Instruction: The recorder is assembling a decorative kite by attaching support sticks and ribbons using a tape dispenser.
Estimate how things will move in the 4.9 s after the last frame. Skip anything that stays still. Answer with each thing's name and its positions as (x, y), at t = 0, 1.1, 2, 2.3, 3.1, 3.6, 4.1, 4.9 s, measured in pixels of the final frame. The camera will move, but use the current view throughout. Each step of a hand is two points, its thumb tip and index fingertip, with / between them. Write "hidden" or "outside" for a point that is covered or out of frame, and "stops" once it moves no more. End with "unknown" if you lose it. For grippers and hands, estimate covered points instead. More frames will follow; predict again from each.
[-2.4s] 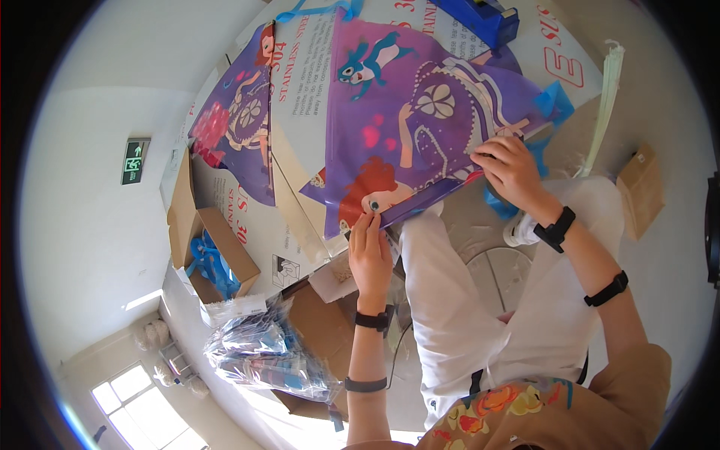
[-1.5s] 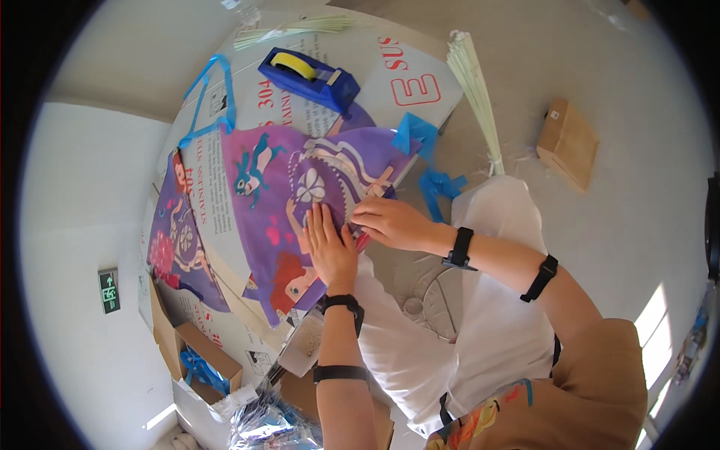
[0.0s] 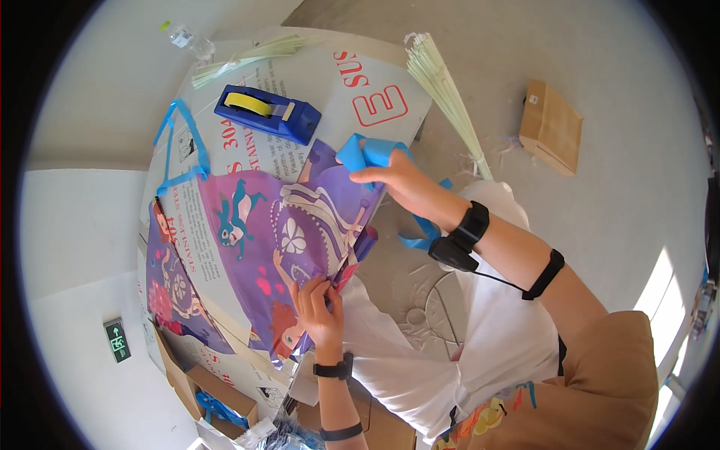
purple princess kite: (281, 231) (282, 240) (284, 238) (285, 239) (280, 247) stops
blue ribbon tail: (377, 155) (448, 100) (405, 158) (404, 166) (396, 125) (390, 130) (396, 197) (396, 197)
left hand: (327, 289)/(325, 285) (346, 278)/(325, 261) (332, 277)/(328, 273) (332, 279)/(328, 275) (311, 287)/(291, 270) (308, 302)/(278, 285) (311, 303)/(283, 296) (335, 322)/(317, 307)
right hand: (352, 174)/(348, 161) (540, 36)/(521, 31) (396, 175)/(391, 160) (364, 171)/(358, 155) (397, 88)/(378, 80) (394, 90)/(378, 83) (351, 276)/(331, 267) (313, 297)/(309, 296)

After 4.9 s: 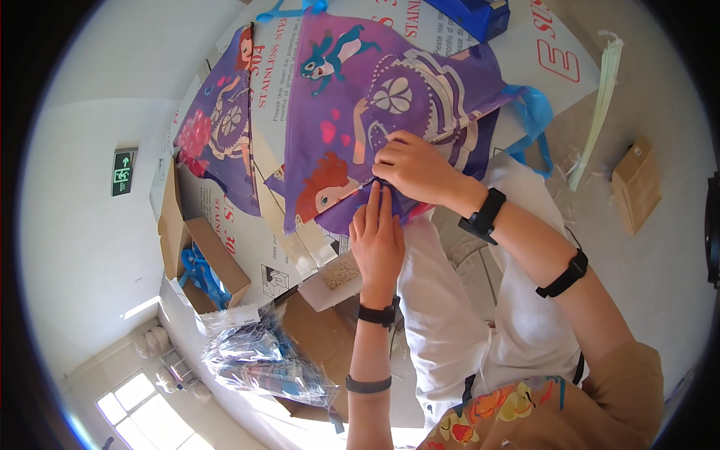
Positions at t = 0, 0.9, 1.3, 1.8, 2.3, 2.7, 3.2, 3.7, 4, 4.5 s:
blue ribbon tail: (532, 118) (532, 118) (532, 118) (532, 118) (532, 118) (532, 118) (532, 118) (532, 118) (532, 118) (532, 98)
purple kite with pink balloons: (450, 157) (450, 157) (450, 157) (450, 157) (386, 189) (328, 183) (271, 130) (270, 115) (260, 121) (260, 121)
left hand: (392, 217)/(384, 190) (333, 180)/(344, 175) (338, 188)/(345, 182) (278, 216)/(291, 211) (376, 206)/(340, 182) (311, 156)/(283, 142) (288, 181)/(271, 159) (269, 191)/(261, 159) (425, 166)/(428, 135) (405, 147)/(415, 133)
right hand: (387, 175)/(382, 173) (378, 167)/(371, 164) (380, 176)/(373, 168) (380, 178)/(365, 165) (377, 152)/(362, 134) (382, 142)/(363, 127) (398, 164)/(382, 154) (393, 191)/(386, 171) (492, 110)/(486, 105) (490, 60)/(473, 60)

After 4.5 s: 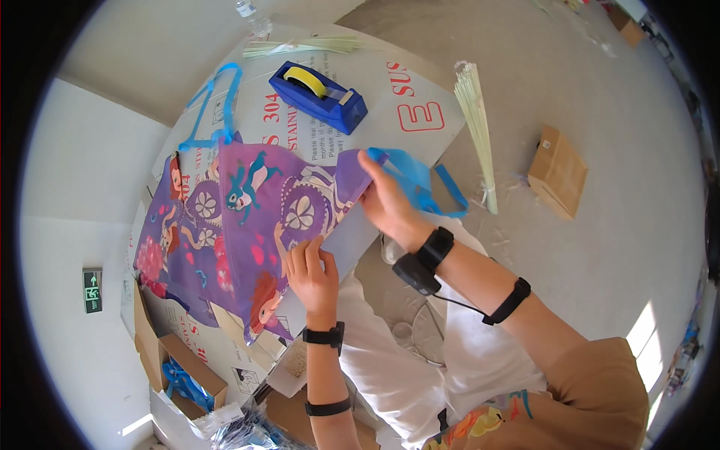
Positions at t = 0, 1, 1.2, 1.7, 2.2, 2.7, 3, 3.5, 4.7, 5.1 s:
purple princess kite: (281, 216) (265, 243) (274, 219) (267, 225) (280, 217) (283, 216) (281, 218) (279, 222) (281, 227) (280, 228)
blue ribbon tail: (407, 174) (296, 94) (303, 164) (298, 228) (356, 184) (353, 206) (350, 211) (350, 214) (348, 220) (341, 221)
left hand: (316, 251)/(319, 239) (353, 250)/(283, 224) (296, 265)/(250, 260) (267, 277)/(268, 268) (281, 280)/(277, 267) (281, 274)/(269, 264) (280, 286)/(267, 267) (291, 284)/(269, 253) (345, 272)/(332, 243) (347, 271)/(328, 242)
right hand: (363, 156)/(353, 158) (224, 166)/(213, 173) (202, 278)/(206, 287) (268, 187)/(256, 188) (490, 2)/outside (430, 90)/(418, 90) (435, 99)/(421, 102) (441, 102)/(428, 101) (358, 186)/(339, 172) (368, 204)/(337, 187)

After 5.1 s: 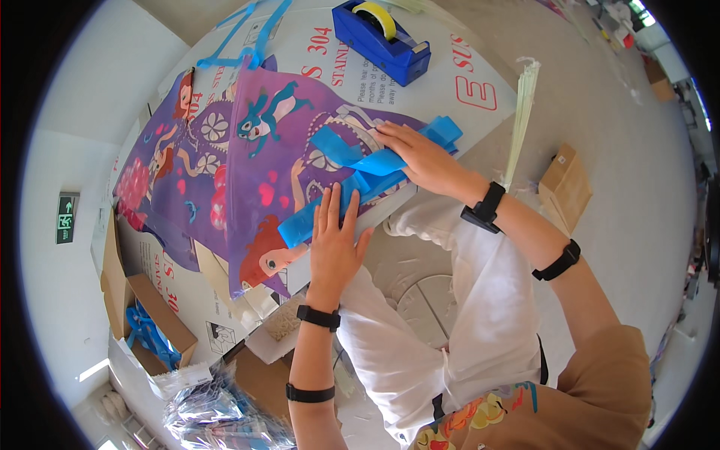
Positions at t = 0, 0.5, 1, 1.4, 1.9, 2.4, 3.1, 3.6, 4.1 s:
blue ribbon tail: (369, 172) (379, 173) (375, 181) (368, 181) (364, 184) (360, 184) (362, 188) (360, 183) (358, 182)
left hand: (367, 228)/(356, 190) (373, 182)/(361, 138) (318, 195)/(318, 168) (331, 210)/(338, 185) (337, 231)/(333, 190) (318, 218)/(322, 195) (329, 223)/(313, 189) (330, 227)/(331, 192) (329, 223)/(328, 195)
right hand: (404, 161)/(377, 134) (399, 167)/(374, 139) (400, 167)/(372, 138) (397, 165)/(371, 141) (402, 165)/(371, 140) (403, 167)/(372, 139) (397, 187)/(370, 152) (388, 185)/(377, 167) (396, 190)/(379, 166)

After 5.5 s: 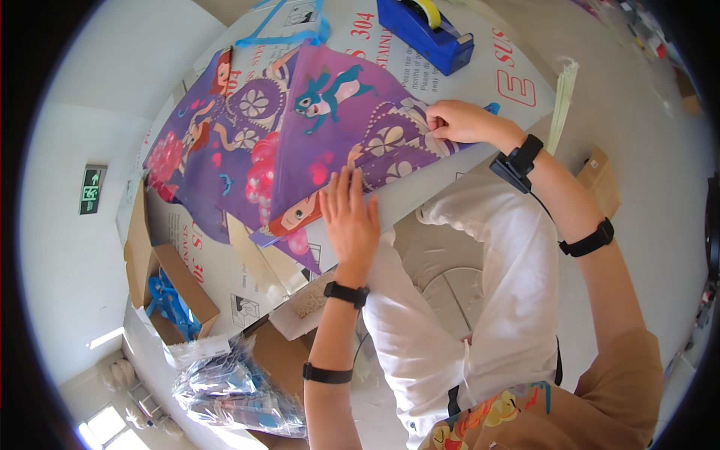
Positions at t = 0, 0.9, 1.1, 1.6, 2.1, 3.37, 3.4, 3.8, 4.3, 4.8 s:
purple princess kite: (354, 141) (356, 145) (358, 145) (353, 134) (362, 130) (360, 130) (357, 130) (362, 122) (354, 132) (357, 129)
thin pale support stick: hidden hidden hidden hidden hidden (599, 108) (602, 114) (301, 196) (331, 193) (355, 182)
left hand: (369, 192)/(352, 171) (372, 201)/(342, 178) (321, 214)/(285, 207) (360, 188)/(342, 162) (359, 191)/(350, 168) (363, 191)/(352, 179) (363, 192)/(351, 180) (372, 192)/(361, 178) (383, 195)/(369, 171) (374, 195)/(361, 178)
right hand: (437, 135)/(439, 129) (416, 185)/(398, 156) (416, 182)/(398, 156) (405, 182)/(389, 157) (456, 147)/(462, 115) (583, 117)/(581, 116) (593, 116)/(590, 114) (300, 198)/(293, 196) (311, 207)/(312, 207) (326, 193)/(322, 192)

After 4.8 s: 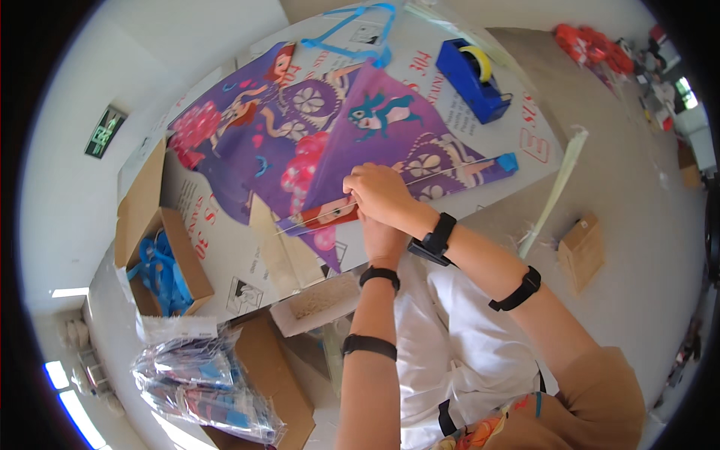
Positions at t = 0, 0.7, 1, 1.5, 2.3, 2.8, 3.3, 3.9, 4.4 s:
thin pale support stick: (382, 193) (400, 185) (407, 180) (401, 187) (402, 189) (415, 183) stops
right hand: (355, 197)/(352, 195) (445, 172)/(442, 169) (444, 170)/(442, 169) (439, 180)/(435, 177) (438, 184)/(436, 181) (438, 183)/(436, 182) (490, 84)/(490, 92) (500, 92)/(505, 100) (506, 116)/(502, 118)

